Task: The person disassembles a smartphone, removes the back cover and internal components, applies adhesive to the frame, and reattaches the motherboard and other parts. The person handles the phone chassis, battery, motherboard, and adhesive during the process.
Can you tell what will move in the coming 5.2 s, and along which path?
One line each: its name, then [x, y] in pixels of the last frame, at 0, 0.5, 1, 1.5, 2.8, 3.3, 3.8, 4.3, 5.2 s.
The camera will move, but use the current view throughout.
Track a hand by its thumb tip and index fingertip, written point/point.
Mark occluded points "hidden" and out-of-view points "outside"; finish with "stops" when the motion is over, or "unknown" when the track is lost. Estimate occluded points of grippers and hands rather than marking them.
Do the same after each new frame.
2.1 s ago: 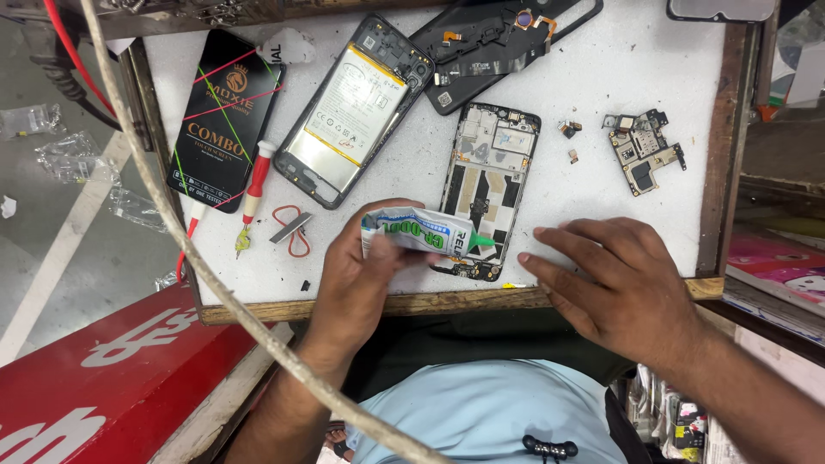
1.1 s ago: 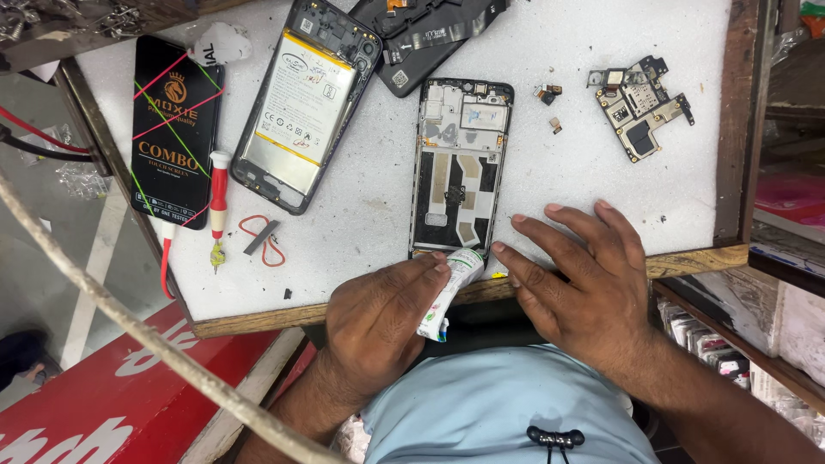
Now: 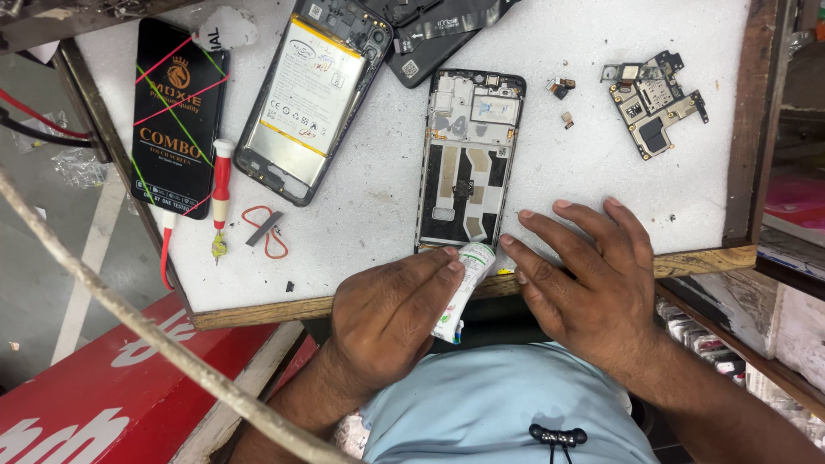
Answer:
white and green adhesive tube: [463, 287] [440, 276] [412, 233] [410, 235] [394, 228] [362, 222] [471, 230] [332, 153] outside
open phone chassis frame: [469, 166] [469, 166] [469, 166] [471, 168] [484, 167] [474, 177] stops
left hand: [454, 281]/[456, 258] [424, 276]/[430, 243] [395, 228]/[399, 209] [396, 228]/[398, 210] [394, 233]/[397, 208] [342, 248]/[371, 204] [430, 232]/[438, 204] [365, 205]/[365, 170] [464, 212]/[448, 137]
right hand: [521, 280]/[507, 246] [514, 279]/[506, 242] [510, 295]/[499, 258] [498, 294]/[499, 262] [481, 297]/[478, 259] [603, 264]/[586, 277] [503, 278]/[535, 200] [665, 185]/[658, 187] [534, 228]/[517, 179]

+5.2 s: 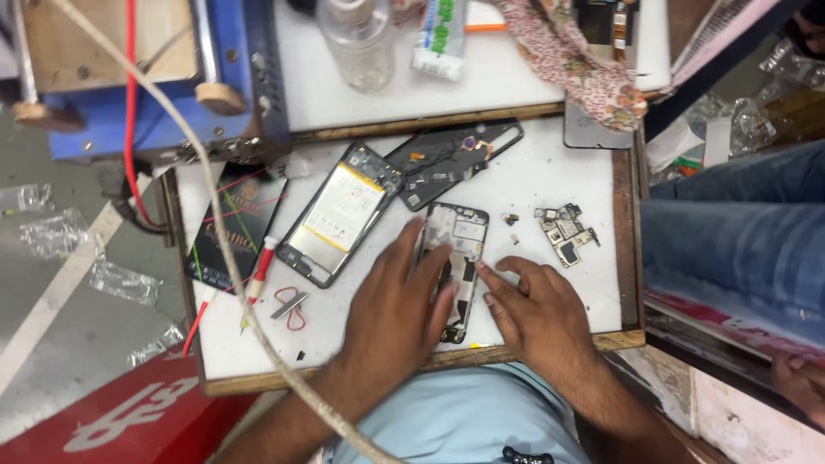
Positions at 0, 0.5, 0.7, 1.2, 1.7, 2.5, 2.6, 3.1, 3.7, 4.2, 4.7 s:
phone motherboard: [567, 233] [563, 232] [578, 232] [584, 254] [452, 330] [478, 319] [474, 318] [477, 336] [482, 325] [478, 322] [479, 343]
left hand: [452, 291]/[444, 244] [425, 319]/[423, 297] [392, 315]/[393, 297] [393, 329]/[395, 306] [408, 330]/[458, 312] [469, 360]/[456, 301] [448, 346]/[442, 301] [440, 343]/[439, 336] [449, 339]/[442, 318] [443, 339]/[445, 319] [443, 333]/[435, 323]
right hand: [495, 304]/[482, 270] [556, 267]/[593, 223] [574, 260]/[617, 222] [588, 281]/[650, 243] [483, 370]/[514, 344] [494, 325]/[484, 290] [493, 327]/[481, 289] [499, 336]/[508, 333] [501, 327]/[510, 305] [503, 329]/[507, 300] [501, 343]/[506, 344]

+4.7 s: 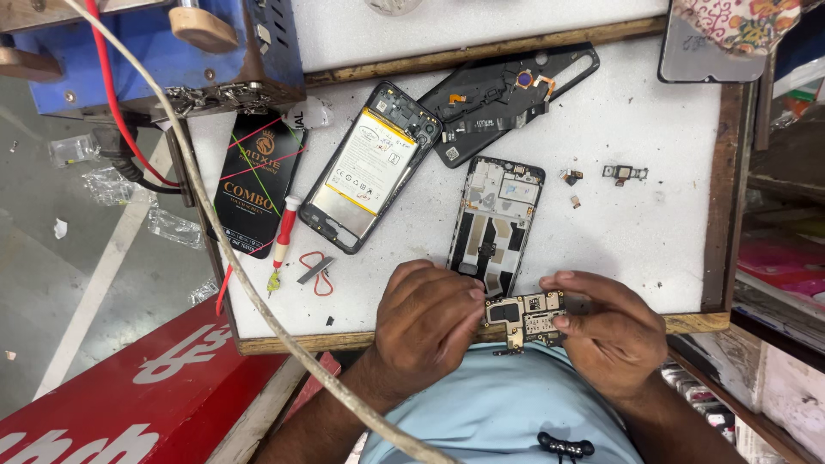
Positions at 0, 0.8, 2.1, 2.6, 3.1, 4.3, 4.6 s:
phone motherboard: [526, 318] [458, 184] [509, 192] [516, 191] [515, 198] [504, 188] [507, 190]
left hand: [485, 305]/[477, 295] [426, 200]/[423, 152] [488, 222]/[491, 148] [496, 222]/[499, 147] [494, 230]/[496, 168] [473, 231]/[466, 193] [471, 222]/[468, 198]
right hand: [552, 318]/[558, 320] [539, 257]/[550, 214] [524, 248]/[550, 201] [528, 252]/[552, 209] [529, 256]/[571, 185] [547, 203]/[549, 141] [562, 180]/[537, 149]

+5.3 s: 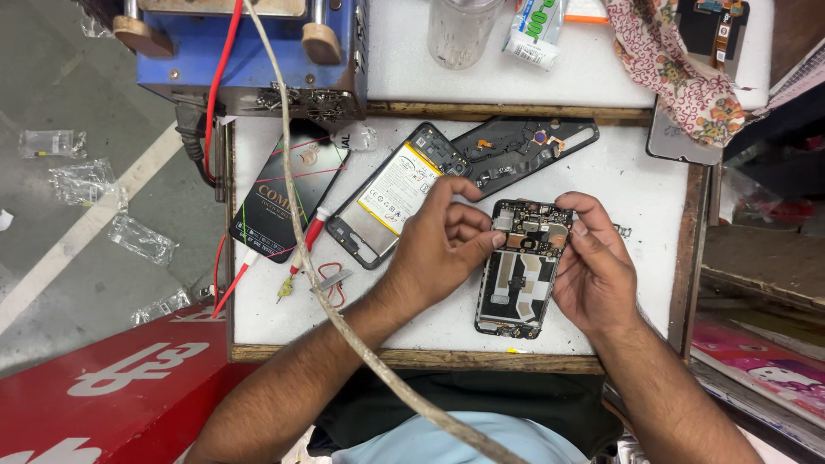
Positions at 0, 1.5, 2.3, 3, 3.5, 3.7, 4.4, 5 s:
open phone chassis frame: [522, 269] [500, 266] [507, 270] [492, 295] [490, 293] [494, 293] [517, 291] [516, 293]
phone motherboard: [531, 228] [502, 223] [508, 234] [497, 256] [495, 255] [498, 257] [518, 257] [507, 261]
left hand: [496, 239]/[483, 208] [491, 237]/[486, 203] [502, 248]/[497, 211] [517, 249]/[509, 240] [507, 243]/[503, 237] [515, 245]/[512, 231] [528, 260]/[541, 238] [530, 261]/[533, 232]
right hand: [579, 224]/[560, 203] [538, 268]/[524, 210] [539, 257]/[524, 232] [520, 268]/[509, 255] [521, 265]/[509, 252] [521, 266]/[509, 253] [530, 260]/[516, 248] [532, 270]/[525, 265]

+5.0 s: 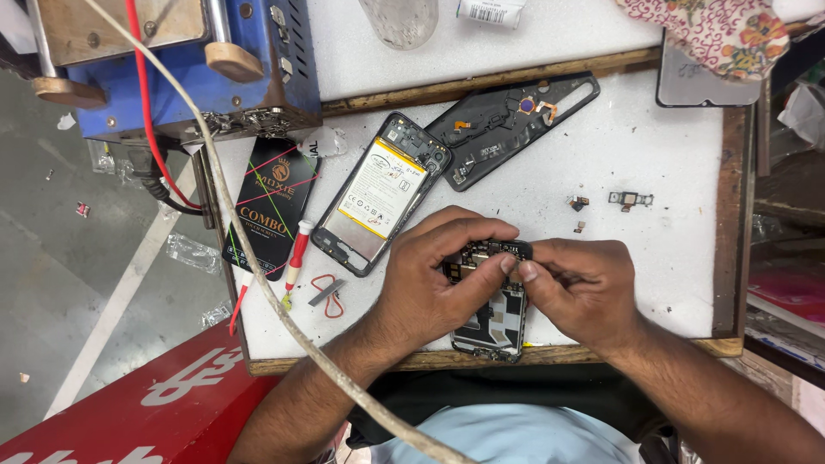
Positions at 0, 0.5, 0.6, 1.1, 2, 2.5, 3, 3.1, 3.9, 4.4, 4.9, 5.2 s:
open phone chassis frame: [491, 303] [492, 304] [492, 304] [493, 308] [498, 305] [478, 274] [491, 273] stops
phone motherboard: [487, 262] [488, 261] [488, 262] [489, 267] [494, 260] [484, 218] stops
narrow camera bracket: [630, 198] [630, 198] [630, 198] [630, 198] [630, 198] [630, 198] [630, 198] [630, 198] [550, 290] [498, 350] [477, 296] [470, 266]
left hand: [506, 263]/[508, 230] [510, 266]/[509, 237] [511, 268]/[509, 239] [513, 271]/[511, 245] [517, 256]/[509, 226] [483, 227]/[479, 187] [541, 227]/[544, 205] [576, 221]/[587, 202] [445, 373]/[446, 365] [481, 376]/[478, 367] [465, 296]/[468, 278] [456, 215]/[453, 202]
right hand: [523, 265]/[517, 258] [521, 272]/[519, 258] [521, 275]/[519, 259] [519, 279]/[518, 260] [531, 269]/[523, 258] [673, 189]/[656, 187] [678, 239]/[675, 226] [672, 239]/[675, 227] [631, 271]/[622, 261] [528, 360]/[512, 341] [525, 322]/[515, 307] [562, 289]/[556, 274]

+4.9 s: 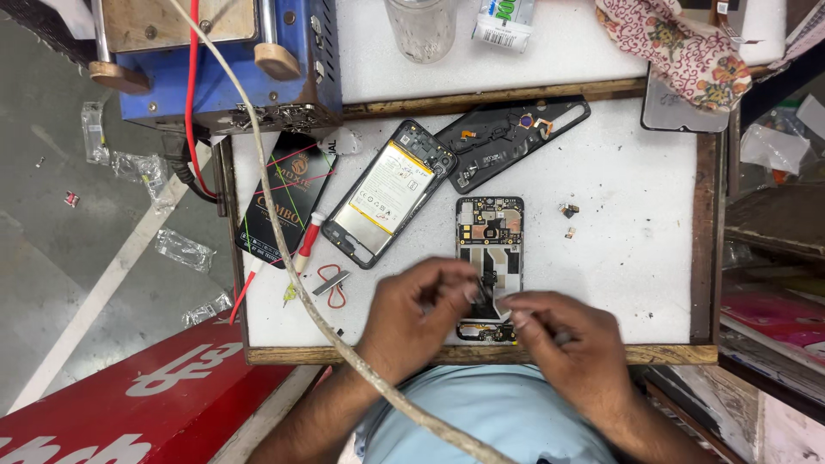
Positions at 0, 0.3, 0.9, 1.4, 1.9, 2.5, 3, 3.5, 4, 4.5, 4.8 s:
narrow camera bracket: [480, 294] [474, 264] [465, 209] [464, 227] [432, 263] [430, 262] [430, 262] [430, 262] hidden hidden hidden
small black camera module: [567, 213] [567, 213] [567, 213] [567, 213] [567, 213] [567, 213] [559, 222] [484, 298] [475, 210] hidden hidden
small black camera module: [574, 209] [574, 209] [574, 209] [574, 209] [574, 209] [595, 195] stops
left hand: [470, 291]/[474, 275] [465, 216]/[463, 204] [466, 218]/[463, 196] [464, 238]/[459, 213] [434, 258]/[425, 232] [415, 240]/[410, 223] [394, 243]/[389, 230] [469, 300]/[472, 282] [467, 209]/[465, 202] [463, 210]/[477, 182] [458, 219]/[468, 199]
right hand: [523, 321]/[514, 307] [559, 291]/[554, 276] [554, 292]/[551, 279] [555, 291]/[553, 277] [590, 231]/[594, 207] [595, 214]/[608, 197] [556, 228]/[562, 215] [489, 307]/[498, 288] [522, 272]/[522, 260] [523, 267]/[521, 256] [515, 269]/[515, 257]

